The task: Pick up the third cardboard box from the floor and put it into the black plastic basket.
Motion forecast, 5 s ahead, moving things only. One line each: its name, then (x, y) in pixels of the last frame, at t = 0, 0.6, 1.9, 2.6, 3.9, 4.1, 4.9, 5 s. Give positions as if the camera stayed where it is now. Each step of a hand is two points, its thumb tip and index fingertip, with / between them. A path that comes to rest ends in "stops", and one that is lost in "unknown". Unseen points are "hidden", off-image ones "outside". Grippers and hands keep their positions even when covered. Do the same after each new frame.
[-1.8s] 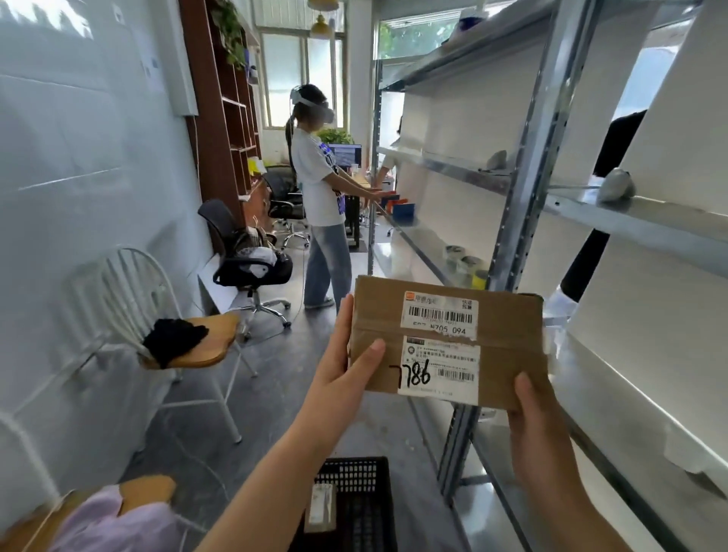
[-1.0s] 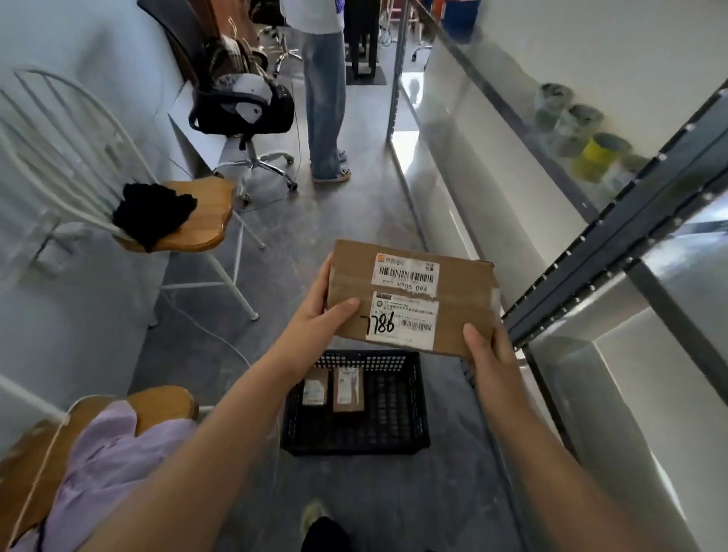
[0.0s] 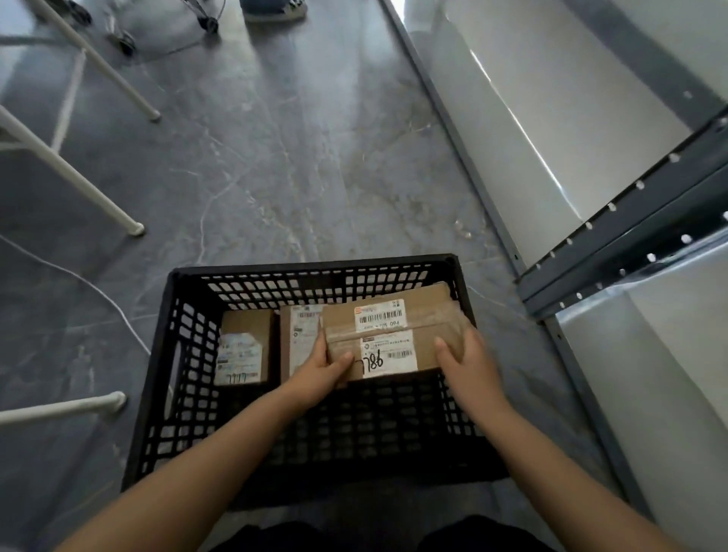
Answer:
cardboard box marked 7786: (392, 332) (385, 333) (396, 311) (396, 311) (396, 311) (396, 311) hidden hidden
left hand: (352, 350)/(329, 317) (354, 349)/(332, 315) (342, 318)/(344, 299) outside unknown
right hand: (437, 336)/(452, 303) (420, 339)/(424, 305) (405, 330)/(404, 302) (582, 23)/outside unknown

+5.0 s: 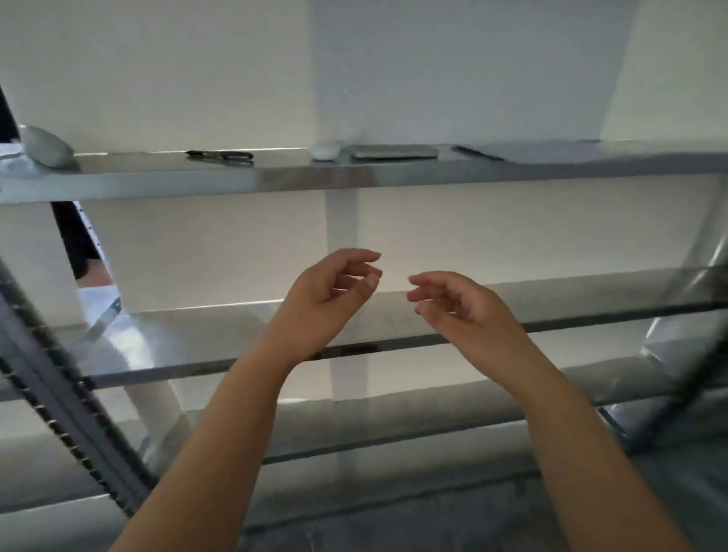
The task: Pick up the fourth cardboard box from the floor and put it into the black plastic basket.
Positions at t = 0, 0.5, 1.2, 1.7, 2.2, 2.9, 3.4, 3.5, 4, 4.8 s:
left hand: (373, 275)/(384, 255) (701, 296)/(721, 279) outside outside outside outside outside outside outside outside
right hand: (414, 299)/(404, 275) outside outside outside outside outside outside outside outside outside

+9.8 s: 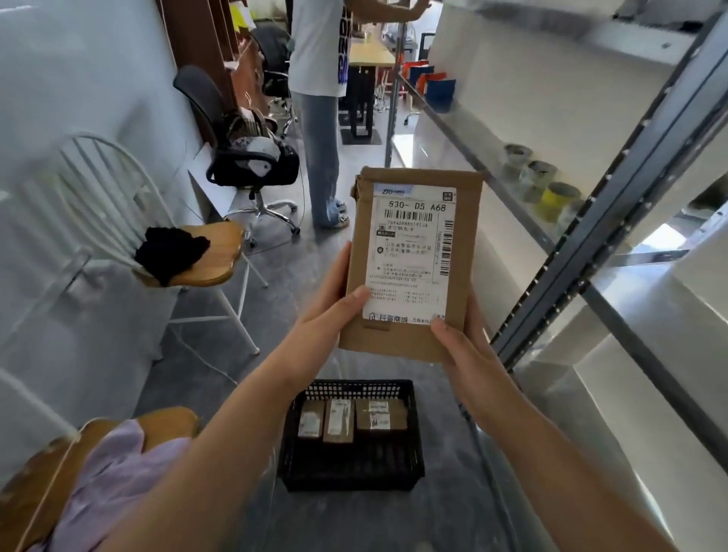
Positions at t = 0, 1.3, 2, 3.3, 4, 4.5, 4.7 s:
cardboard box with large white and blue label: (412, 264) (371, 396) (380, 451) (387, 440) stops
left hand: (373, 284)/(364, 238) (361, 385)/(356, 381) (367, 439)/(359, 443) (366, 397)/(367, 391) (398, 228)/(402, 220) (481, 135)/(488, 120) (492, 141)/(504, 126)
right hand: (426, 318)/(445, 261) (388, 401)/(382, 389) (385, 432)/(394, 429) (379, 398)/(376, 392) (425, 238)/(422, 223) (509, 144)/(510, 121) (526, 153)/(531, 123)

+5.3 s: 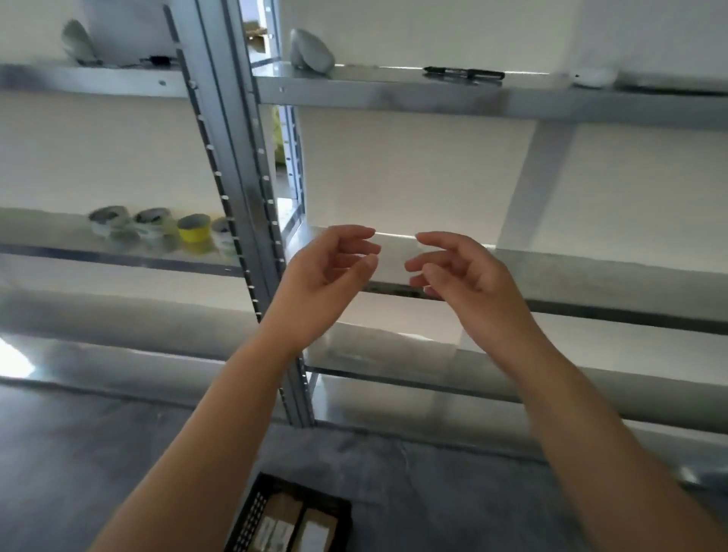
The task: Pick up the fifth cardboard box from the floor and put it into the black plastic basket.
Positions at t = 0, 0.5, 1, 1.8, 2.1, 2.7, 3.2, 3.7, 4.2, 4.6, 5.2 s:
left hand: (375, 260)/(377, 232) outside outside outside unknown
right hand: (421, 261)/(411, 234) outside outside unknown

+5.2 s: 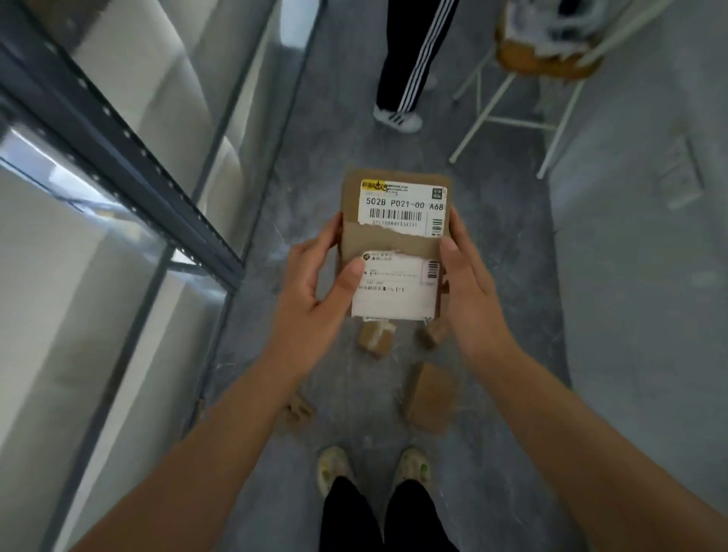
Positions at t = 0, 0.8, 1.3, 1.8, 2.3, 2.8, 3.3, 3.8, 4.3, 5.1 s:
small cardboard box with torn white and yellow label: (395, 245) hidden hidden hidden hidden hidden hidden hidden outside outside

